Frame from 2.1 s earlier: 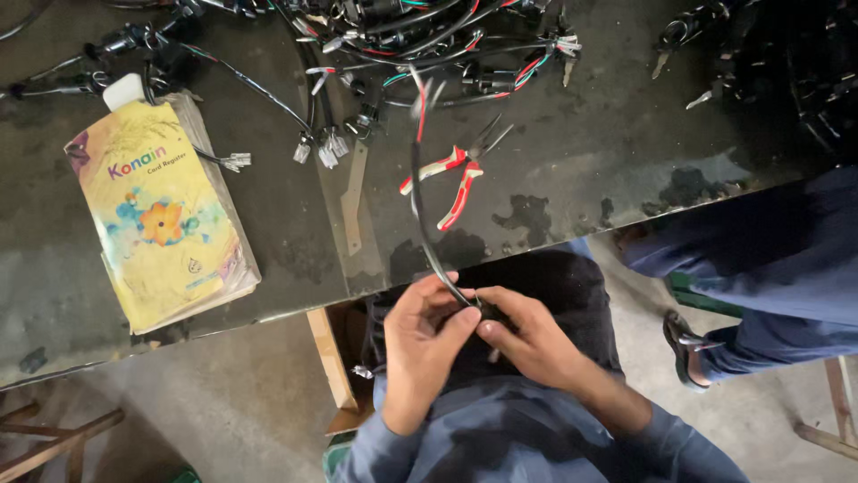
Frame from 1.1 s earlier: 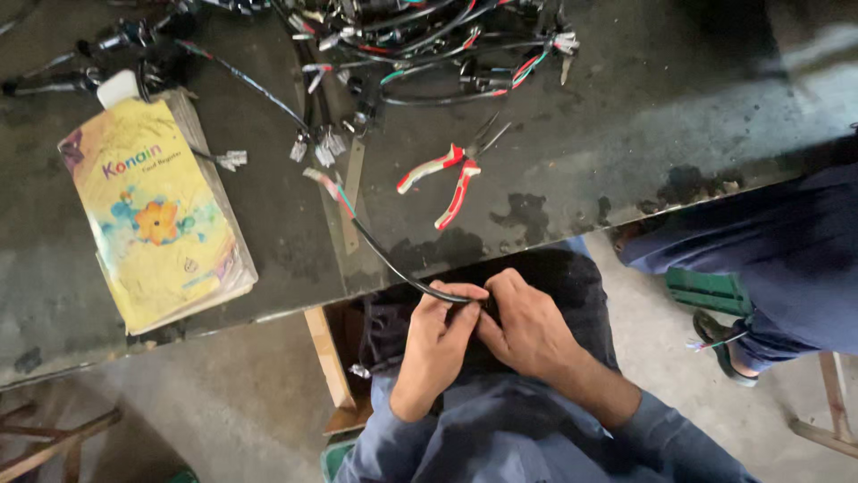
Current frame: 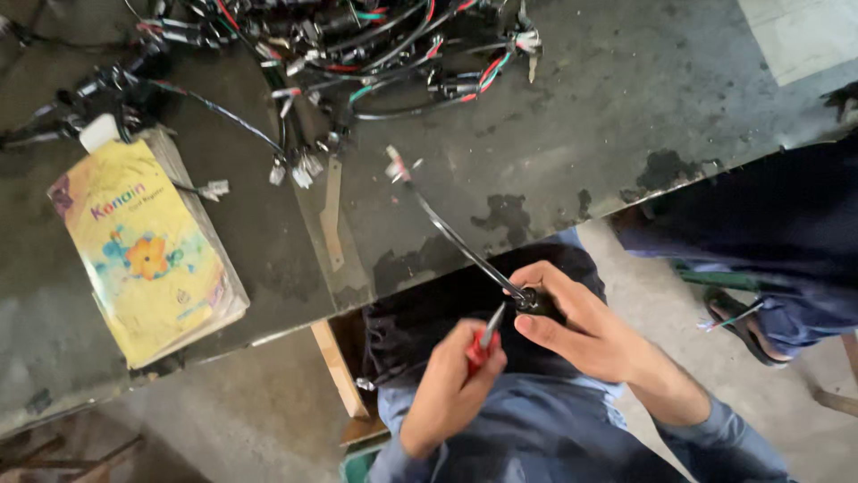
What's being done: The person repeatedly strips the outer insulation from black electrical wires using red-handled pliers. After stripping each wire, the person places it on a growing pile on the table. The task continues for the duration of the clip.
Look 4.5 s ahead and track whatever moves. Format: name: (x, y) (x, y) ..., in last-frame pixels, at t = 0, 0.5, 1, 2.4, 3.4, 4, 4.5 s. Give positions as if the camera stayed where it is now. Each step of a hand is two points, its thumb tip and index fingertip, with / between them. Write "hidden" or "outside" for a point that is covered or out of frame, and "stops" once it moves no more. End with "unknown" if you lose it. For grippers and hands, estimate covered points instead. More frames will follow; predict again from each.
red-handled pliers: (483, 343) (472, 326) (471, 323) (444, 189) stops
black cable with key switch: (463, 246) (436, 250) (433, 246) hidden hidden hidden hidden
black cable with key switch: hidden hidden hidden hidden hidden (398, 228) (456, 302)
black cable with key switch: hidden hidden hidden hidden (495, 106) (480, 225) hidden
left hand: (499, 356)/(490, 341) (479, 341)/(467, 325) (487, 335)/(474, 316) (458, 119)/(454, 102) (422, 255)/(428, 230) (412, 258)/(441, 249) (462, 351)/(484, 346)
right hand: (523, 323)/(515, 297) (496, 311)/(489, 287) (498, 303)/(500, 275) (507, 285)/(520, 249) (510, 187)/(509, 187) (484, 243)/(476, 227) (468, 232)/(471, 230)

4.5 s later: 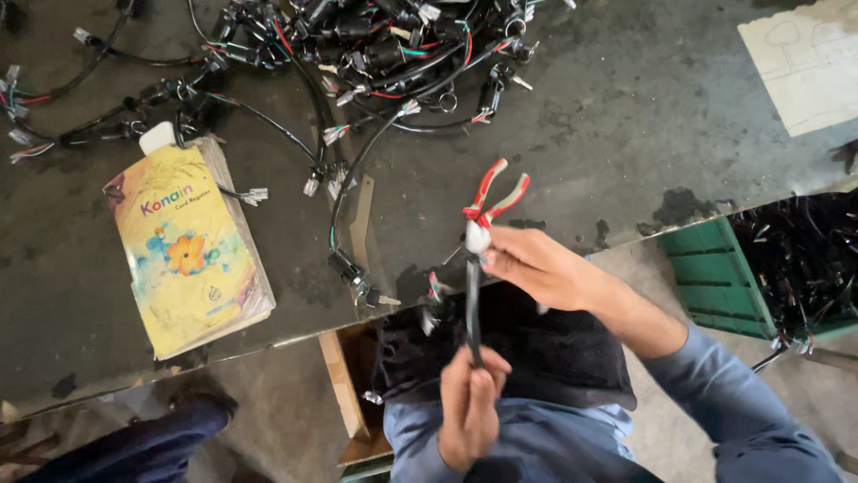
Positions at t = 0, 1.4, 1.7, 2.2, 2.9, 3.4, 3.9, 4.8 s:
black cable with key switch: (473, 319) (394, 280) (402, 282) (416, 268) (400, 323) (408, 299) (431, 309) (529, 197)
left hand: (477, 367)/(498, 365) (404, 318)/(431, 311) (470, 331)/(459, 312) (474, 332)/(454, 301) (488, 343)/(481, 326) (486, 338)/(489, 312) (506, 346)/(509, 336) (475, 240)/(456, 212)
right hand: (489, 252)/(491, 250) (481, 353)/(481, 330) (488, 344)/(481, 320) (481, 354)/(477, 320) (488, 349)/(488, 326) (486, 339)/(491, 321) (506, 346)/(506, 351) (554, 303)/(558, 276)

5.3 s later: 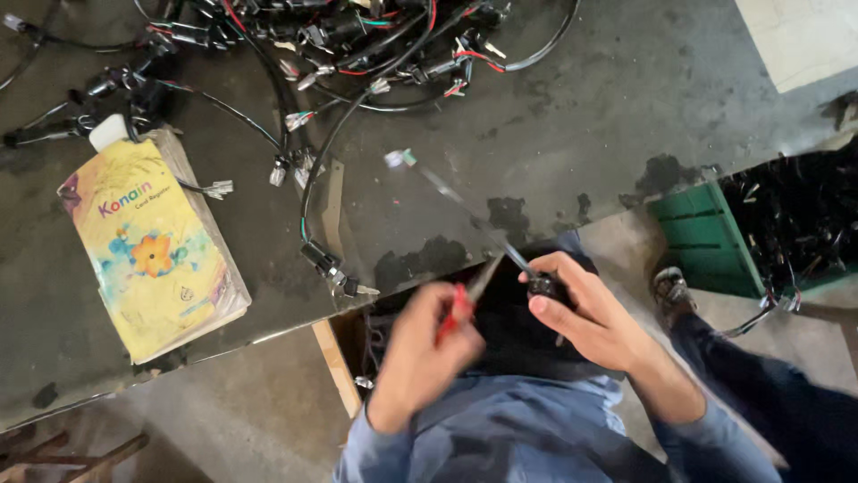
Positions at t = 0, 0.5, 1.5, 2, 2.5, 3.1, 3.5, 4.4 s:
red-handled pliers: (460, 306) (481, 313) (481, 326) (473, 326) (425, 144) stops
black cable with key switch: (480, 224) (441, 250) (419, 304) (452, 269) hidden hidden hidden hidden
black cable with key switch: (315, 168) (315, 168) (315, 168) (315, 168) (321, 144) (499, 308) (376, 316) (424, 233)
left hand: (480, 310)/(468, 294) (496, 329)/(486, 311) (494, 324)/(485, 301) (479, 326)/(467, 315) (330, 152)/(312, 145) (490, 325)/(494, 316) (385, 326)/(417, 331) (462, 317)/(444, 284)
right hand: (532, 296)/(525, 275) (511, 307)/(499, 272) (516, 353)/(510, 328) (528, 300)/(534, 280) (575, 259)/(610, 221) (517, 261)/(501, 280) (463, 336)/(466, 318) (473, 320)/(467, 288)

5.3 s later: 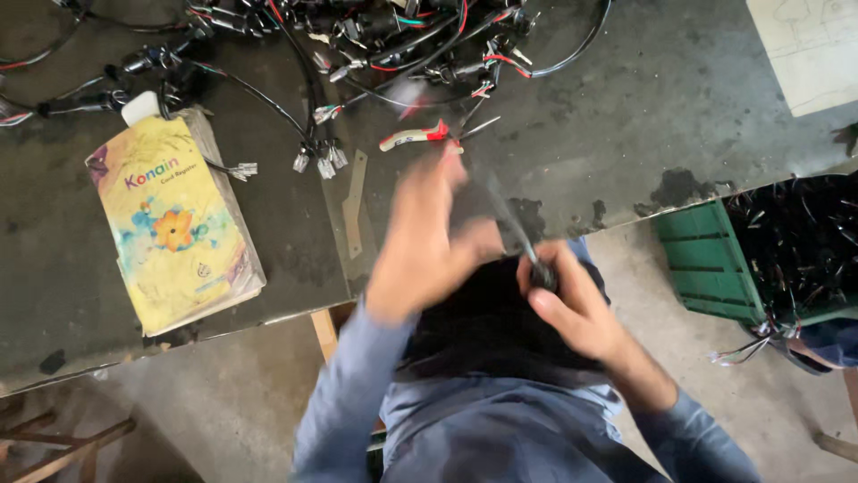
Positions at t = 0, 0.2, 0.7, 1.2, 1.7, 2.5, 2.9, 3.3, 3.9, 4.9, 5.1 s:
red-handled pliers: (442, 138) (441, 154) (494, 297) (477, 311) (485, 315) (460, 308) (453, 155) stops
black cable with key switch: (503, 208) (488, 169) (442, 238) (448, 228) (453, 233) hidden hidden hidden hidden hidden hidden
black cable with key switch: (416, 105) (416, 105) (416, 105) (416, 105) (416, 105) (416, 105) (405, 89) (456, 220) (506, 305) (422, 246) (419, 243)
left hand: (488, 252)/(454, 174) (451, 174)/(426, 149) (504, 314)/(494, 298) (483, 323)/(469, 311) (499, 320)/(487, 306) (463, 314)/(449, 303) (452, 102)/(438, 84) (452, 254)/(467, 222) (483, 335)/(488, 326) (472, 309)/(456, 284) (467, 314)/(460, 295)
right hand: (528, 285)/(518, 265) (525, 261)/(529, 227) (509, 314)/(491, 279) (502, 300)/(496, 273) (501, 313)/(506, 285) (654, 225)/(651, 196) (497, 282)/(513, 244) (494, 321)/(488, 285) (532, 260)/(504, 284) (484, 327)/(480, 300) (483, 329)/(480, 296)

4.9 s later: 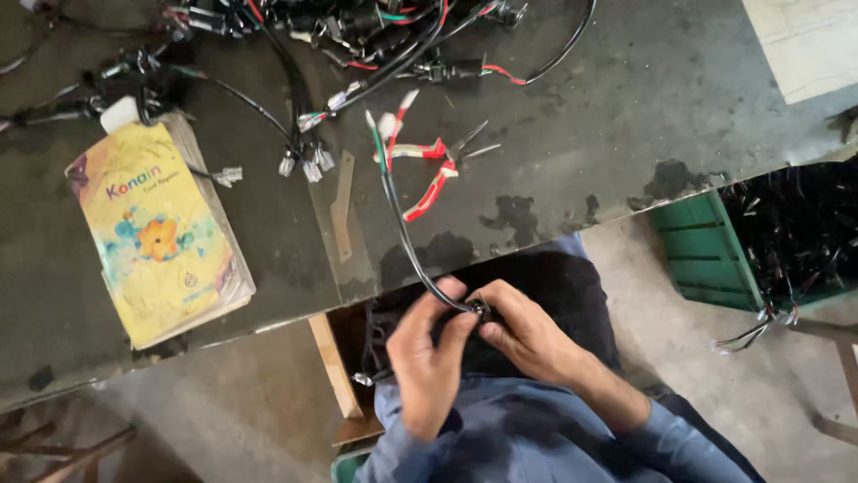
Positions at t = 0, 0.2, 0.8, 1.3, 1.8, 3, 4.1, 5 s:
red-handled pliers: (442, 160) (442, 160) (442, 160) (442, 160) (442, 160) (470, 316) (482, 320) (445, 196)
black cable with key switch: (409, 248) (407, 246) (400, 253) (403, 264) (392, 240) (446, 238) (417, 297) hidden
black cable with key switch: (556, 60) (556, 60) (556, 60) (556, 60) (556, 60) (556, 60) (556, 60) (573, 18)
left hand: (464, 309)/(447, 284) (459, 313)/(452, 295) (480, 310)/(483, 293) (480, 325)/(484, 313) (388, 251)/(423, 263) (484, 337)/(475, 317) (493, 327)/(489, 301) (501, 58)/outside
right hand: (477, 326)/(472, 299) (476, 328)/(472, 295) (483, 319)/(485, 298) (488, 327)/(484, 331) (463, 324)/(459, 297) (496, 307)/(488, 270) (522, 359)/(516, 336) (506, 260)/(514, 215)

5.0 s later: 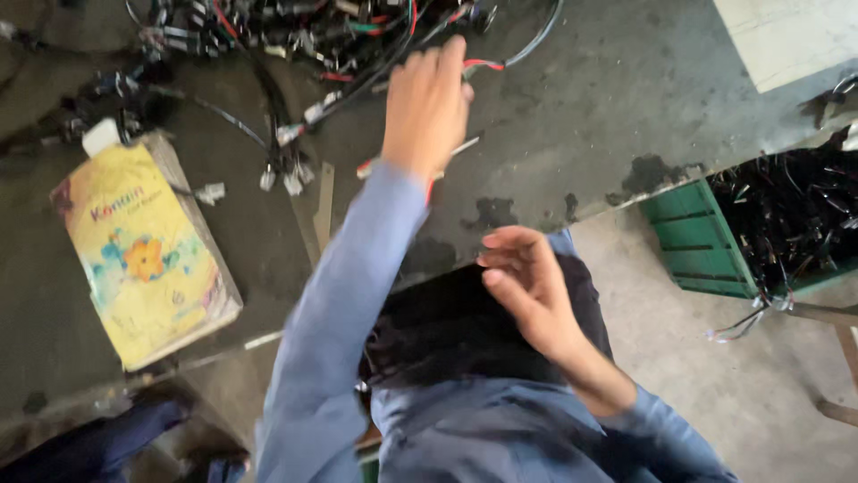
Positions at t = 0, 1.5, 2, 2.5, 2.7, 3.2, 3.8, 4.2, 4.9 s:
red-handled pliers: (436, 168) (436, 168) (436, 168) (436, 168) (436, 168) (436, 168) (436, 168) (417, 222) (410, 313)
black cable with key switch: (534, 44) (390, 274) (395, 255) (398, 249) (383, 250) (374, 289) (414, 304) (508, 207) (462, 221)
left hand: (475, 82)/(469, 19) (408, 290)/(419, 286) (438, 310)/(433, 296) (446, 310)/(438, 295) (442, 314)/(432, 292) (465, 336)/(452, 301) (484, 336)/(486, 322) (398, 242)/(383, 210) (450, 333)/(441, 319)
right hand: (490, 273)/(497, 230) (469, 329)/(467, 303) (462, 332)/(461, 304) (458, 335)/(463, 300) (460, 335)/(463, 300) (467, 339)/(467, 313) (489, 337)/(487, 332) (523, 292)/(523, 265) (497, 298)/(490, 279)

